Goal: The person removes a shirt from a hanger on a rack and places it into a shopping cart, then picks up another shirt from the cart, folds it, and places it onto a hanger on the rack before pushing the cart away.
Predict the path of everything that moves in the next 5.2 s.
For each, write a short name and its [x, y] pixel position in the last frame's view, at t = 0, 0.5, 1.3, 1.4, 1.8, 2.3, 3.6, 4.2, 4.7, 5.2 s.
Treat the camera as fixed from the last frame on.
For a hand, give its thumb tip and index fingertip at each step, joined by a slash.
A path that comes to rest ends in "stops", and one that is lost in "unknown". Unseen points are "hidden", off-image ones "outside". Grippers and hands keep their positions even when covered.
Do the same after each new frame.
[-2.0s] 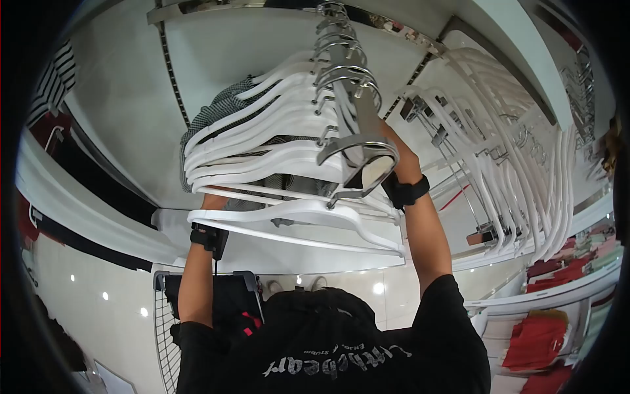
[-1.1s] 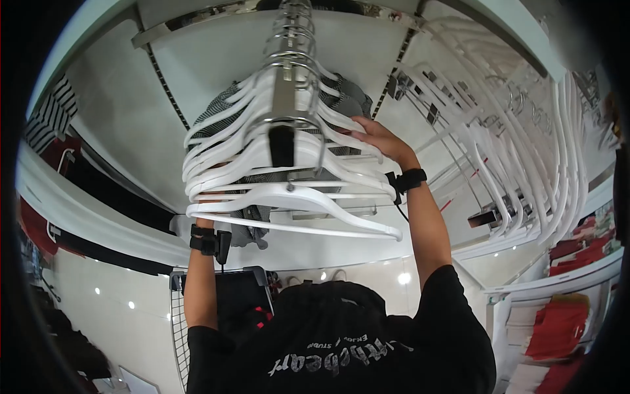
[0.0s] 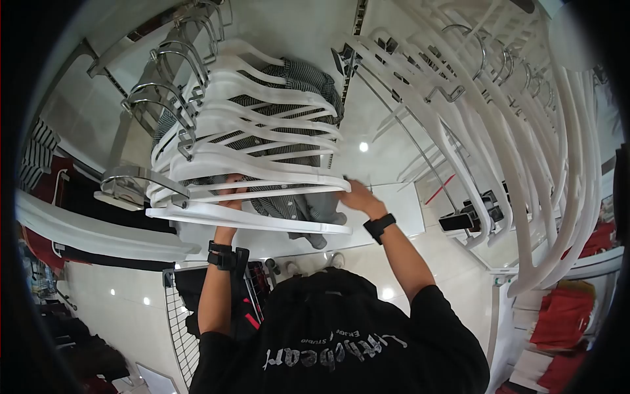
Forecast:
black-and-white checked shirt: [287, 195] [280, 149] [292, 143] [292, 142] [285, 147] [252, 158] [202, 122] [193, 121] [221, 154] [244, 138]
white clothes hanger: hidden hidden hidden hidden hidden [205, 81] [191, 87] [194, 83] [196, 92] [211, 85]
left hand: [243, 186]/[239, 176] [234, 185]/[232, 171] [234, 174]/[232, 159] [235, 175]/[233, 160] [228, 176]/[226, 161] [197, 178]/[192, 165] [134, 164]/[134, 152] [121, 152]/[120, 147] [118, 151]/[122, 144] [132, 157]/[140, 142]
right hand: [333, 195]/[332, 186] [348, 134]/[341, 117] [345, 101]/[331, 83] [342, 99]/[325, 77] [320, 99]/[293, 71] [257, 94]/[230, 82] [205, 69]/[201, 69] [209, 66]/[210, 60] [199, 73]/[203, 61] [208, 76]/[206, 63]

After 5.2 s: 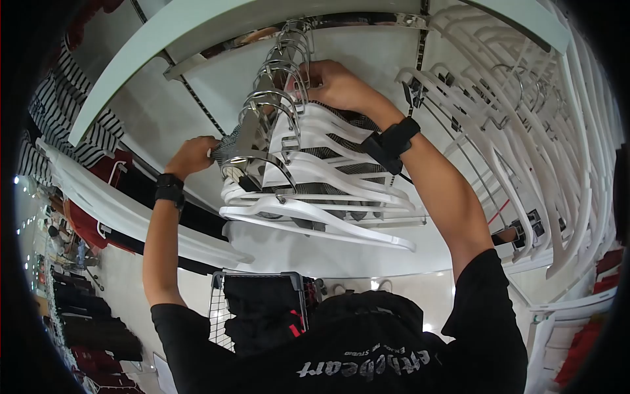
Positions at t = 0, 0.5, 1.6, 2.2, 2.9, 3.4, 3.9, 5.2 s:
black-and-white checked shirt: [315, 158] [315, 160] [319, 158] [322, 157] [325, 193] stops
black-and-white checked shirt: hidden hidden hidden hidden outside outside outside [378, 309]
left hand: [210, 159]/[219, 146] [230, 147]/[229, 139] [252, 143]/[244, 120] [216, 199]/[215, 187] [242, 349]/[243, 346] [240, 368]/[240, 365] outside [361, 323]/[365, 314]
right hand: [297, 96]/[294, 84] [298, 91]/[294, 84] [381, 126]/[372, 113] [400, 158]/[390, 146] [415, 130]/[410, 136] [413, 141]/[404, 137] [416, 180]/[419, 176] [395, 305]/[393, 271]

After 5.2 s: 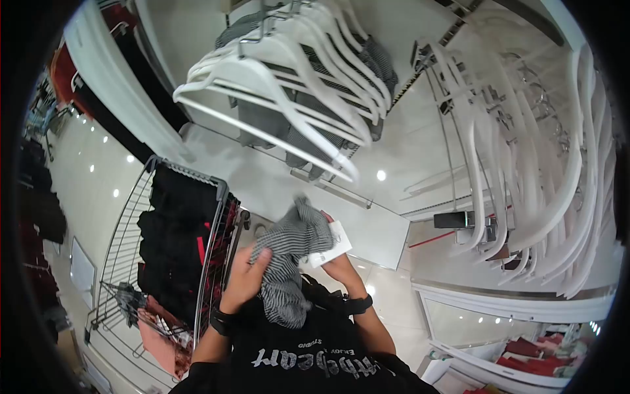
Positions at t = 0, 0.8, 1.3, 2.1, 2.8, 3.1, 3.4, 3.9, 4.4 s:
black-and-white checked shirt: [290, 256] [255, 213] [269, 221] [265, 237] [281, 215] [289, 220] [289, 226] [244, 220] [164, 228]
left hand: [266, 248]/[274, 242] [228, 166]/[250, 169] [205, 187]/[223, 187] [189, 213]/[208, 221] [188, 210]/[204, 215] [205, 220]/[211, 225] [195, 241]/[198, 222] [164, 303]/[142, 256] [124, 356]/[91, 314]
right hand: [309, 252]/[321, 216] [259, 244]/[260, 199] [320, 240]/[316, 253] [329, 290]/[344, 285] [377, 270]/[383, 256] [389, 276]/[399, 260] [394, 280]/[405, 266] [365, 270]/[375, 264] [267, 281]/[265, 248]

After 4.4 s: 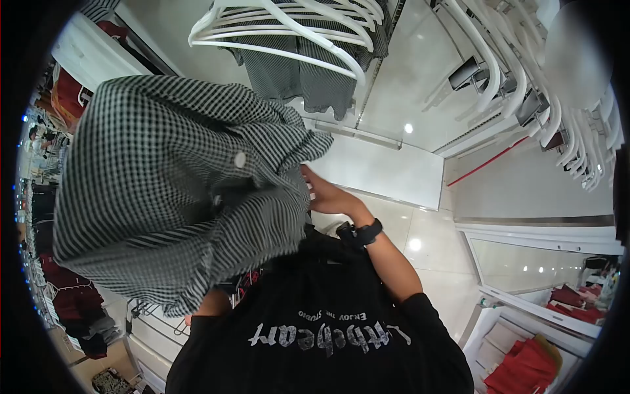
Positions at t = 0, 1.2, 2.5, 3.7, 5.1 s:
black-and-white checked shirt: [192, 187] [288, 170] [351, 142] [265, 130] [277, 108]
left hand: [126, 280]/[99, 238] [163, 160]/[157, 141] [333, 176]/[334, 162] [286, 136]/[264, 147] [246, 117]/[216, 140]
right hand: [297, 204]/[291, 170] [401, 144]/[393, 125] [411, 150]/[442, 101] [310, 132]/[305, 109] [310, 132]/[321, 128]

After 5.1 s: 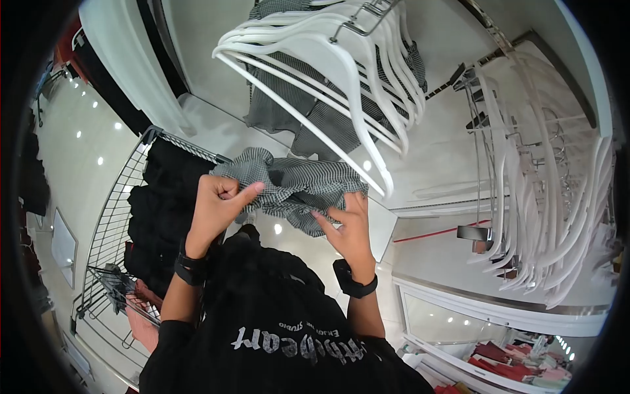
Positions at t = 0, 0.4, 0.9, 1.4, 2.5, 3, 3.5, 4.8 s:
black-and-white checked shirt: [293, 187] [306, 194] [312, 182] [338, 136] [351, 115] [347, 106] [306, 102] [290, 89]
left hand: [261, 190]/[220, 203] [267, 189]/[249, 196] [280, 147]/[289, 137] [319, 116]/[320, 111] [306, 93]/[317, 89] [297, 85]/[304, 83] [269, 61]/[272, 53] [243, 29]/[254, 16]
right hand: [318, 219]/[328, 217] [324, 230]/[329, 222] [359, 197]/[364, 184] [415, 145]/[417, 137] [425, 133]/[423, 116] [433, 107]/[422, 90] [398, 55]/[385, 39] [378, 11]/outside

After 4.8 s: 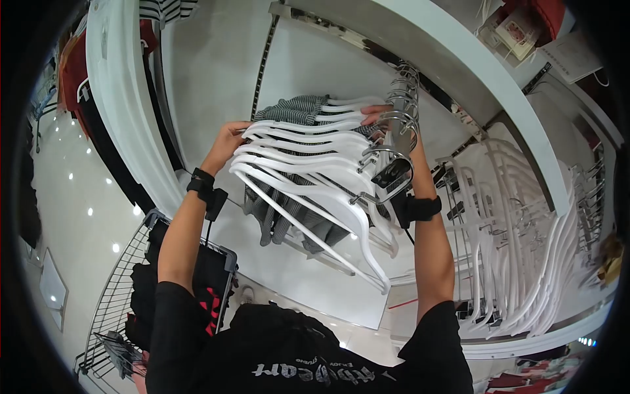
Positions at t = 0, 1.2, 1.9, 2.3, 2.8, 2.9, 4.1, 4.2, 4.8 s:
black-and-white checked shirt: [300, 207] [281, 190] [290, 188] [287, 193] [279, 193] [282, 194] [309, 203] stops
white clothes hanger: [340, 126] [344, 119] [348, 130] [345, 134] [348, 133] [352, 134] hidden hidden hidden
left hand: [250, 136]/[260, 123] [222, 111]/[235, 105] [224, 114]/[230, 118] [215, 116]/[225, 113] [229, 113]/[236, 104] [244, 110]/[256, 96] [221, 299]/[222, 293] [218, 309]/[218, 304] [75, 345]/[70, 336]
right hand: [375, 135]/[370, 112] [377, 136]/[373, 126] [384, 140]/[381, 129] [380, 137]/[379, 127] [381, 139]/[382, 130] [387, 146]/[388, 140] [345, 273]/[344, 271] [331, 277]/[329, 276] [283, 283]/[282, 283]

